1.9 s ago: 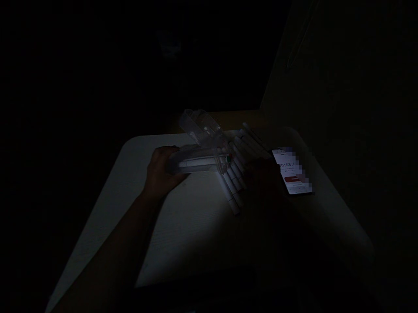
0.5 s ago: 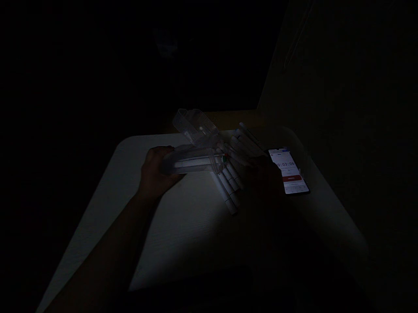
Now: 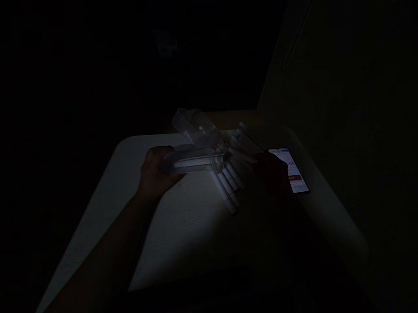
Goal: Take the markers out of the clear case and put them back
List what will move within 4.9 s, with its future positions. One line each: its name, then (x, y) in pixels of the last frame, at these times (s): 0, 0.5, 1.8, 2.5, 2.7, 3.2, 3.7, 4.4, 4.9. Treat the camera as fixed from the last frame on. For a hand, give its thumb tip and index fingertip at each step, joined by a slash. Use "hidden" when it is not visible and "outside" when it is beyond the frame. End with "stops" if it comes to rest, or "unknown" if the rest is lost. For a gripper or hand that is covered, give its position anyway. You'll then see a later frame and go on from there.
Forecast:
white marker with pink ends: (247, 158) (254, 152) (246, 159) (236, 161) (229, 162) (223, 163) (208, 165) (198, 163) (197, 163)
right hand: (258, 162)/(253, 156) (264, 155)/(259, 148) (281, 154)/(274, 144) (267, 159)/(263, 149) (259, 161)/(255, 153) (252, 163)/(246, 155) (237, 172)/(228, 157) (226, 182)/(218, 159) (241, 172)/(238, 165)

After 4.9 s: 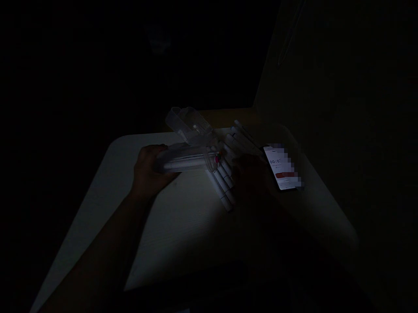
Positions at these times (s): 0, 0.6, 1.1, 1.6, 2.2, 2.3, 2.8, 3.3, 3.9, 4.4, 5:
white marker with blue ends: hidden hidden (234, 171) (244, 160) (255, 149) (257, 148) (254, 151) (237, 162) (226, 164) (204, 169) (195, 168)
right hand: (235, 169)/(232, 163) (229, 174)/(231, 169) (229, 171)/(235, 169) (242, 161)/(239, 157) (270, 149)/(283, 139) (274, 149)/(289, 138) (285, 150)/(293, 140) (263, 155)/(267, 143) (253, 158)/(250, 146) (235, 168)/(226, 165) (229, 172)/(218, 167)

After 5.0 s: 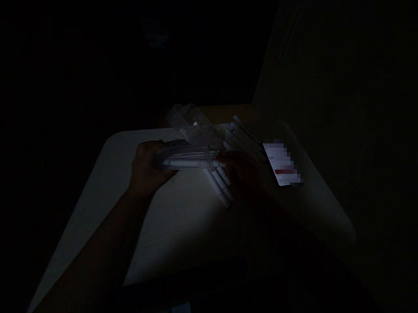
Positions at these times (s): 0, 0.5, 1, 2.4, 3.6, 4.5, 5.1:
white marker with reddish ends: hidden hidden hidden hidden (231, 170) (243, 156) (253, 148)
right hand: (228, 167)/(217, 163) (228, 168)/(217, 158) (227, 171)/(217, 151) (218, 181)/(210, 152) (229, 173)/(229, 170) (243, 157)/(240, 153) (279, 143)/(283, 132)

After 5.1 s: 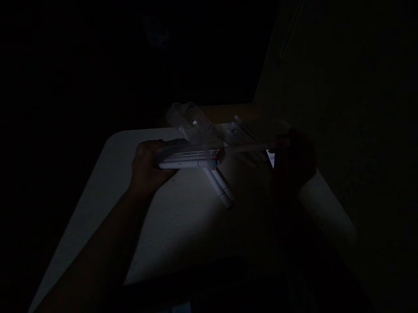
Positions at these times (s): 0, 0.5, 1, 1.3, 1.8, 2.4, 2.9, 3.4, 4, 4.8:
white marker with reddish ends: (256, 147) (254, 142) (226, 148) (221, 149) (213, 148) (204, 148) (200, 151) (197, 152) stops
right hand: (282, 142)/(286, 131) (288, 142)/(290, 130) (253, 149)/(252, 140) (248, 151)/(244, 145) (238, 160)/(234, 140) (225, 171)/(232, 140) (222, 173)/(227, 141) (219, 175)/(220, 147) (220, 174)/(218, 148) (235, 164)/(237, 149)

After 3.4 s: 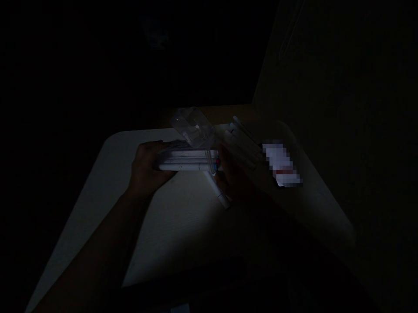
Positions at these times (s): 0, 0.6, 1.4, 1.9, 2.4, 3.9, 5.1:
white marker with green ends: hidden (239, 151) (239, 151) (240, 151) (241, 154) (258, 143) (260, 143)
right hand: (217, 176)/(217, 148) (217, 175)/(216, 149) (233, 165)/(235, 150) (234, 162)/(238, 153) (242, 157)/(236, 151) (272, 145)/(295, 131) (277, 144)/(297, 132)

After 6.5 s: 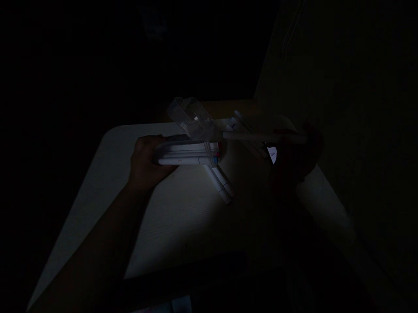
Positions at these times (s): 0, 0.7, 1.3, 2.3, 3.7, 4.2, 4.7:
white marker with green ends: (264, 137) (256, 142) hidden (217, 146) (196, 145) stops
right hand: (284, 137)/(305, 125) (281, 141)/(297, 127) unknown

